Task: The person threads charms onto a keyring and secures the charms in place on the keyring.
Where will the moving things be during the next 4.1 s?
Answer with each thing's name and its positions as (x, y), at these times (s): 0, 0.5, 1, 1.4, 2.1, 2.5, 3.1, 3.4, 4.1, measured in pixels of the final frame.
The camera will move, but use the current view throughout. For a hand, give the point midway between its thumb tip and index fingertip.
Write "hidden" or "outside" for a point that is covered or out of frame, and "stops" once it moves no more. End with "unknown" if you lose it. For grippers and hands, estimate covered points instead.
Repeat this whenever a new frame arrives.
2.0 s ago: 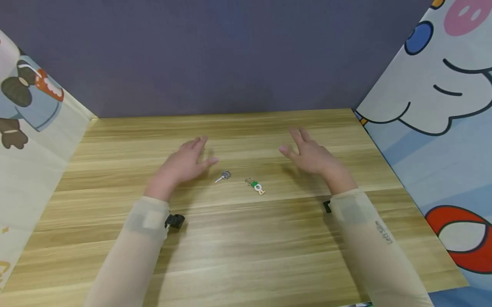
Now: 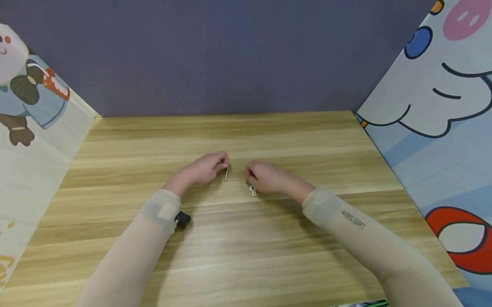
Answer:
small silver key with ring: (227, 172) (231, 158) (238, 160) (241, 160) (247, 161) (249, 164) stops
green and white charm keychain: (252, 188) (260, 163) (258, 166) (257, 167) (258, 163) (255, 160) stops
left hand: (227, 167) (231, 149) (239, 152) (241, 151) (244, 152) (250, 158) stops
right hand: (248, 178) (252, 155) (251, 156) (251, 156) (251, 154) (250, 157) (255, 154) (255, 157) (258, 159)

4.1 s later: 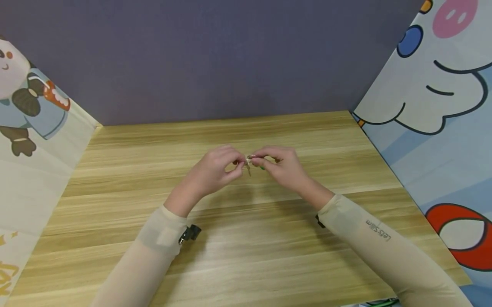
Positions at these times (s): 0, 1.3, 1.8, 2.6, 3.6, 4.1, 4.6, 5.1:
green and white charm keychain: (253, 159) (258, 169) (253, 159) (253, 162) (254, 157) (256, 157) (262, 163) (262, 164)
left hand: (244, 164) (248, 157) (247, 165) (247, 160) (248, 154) (248, 158) (247, 155) (244, 152)

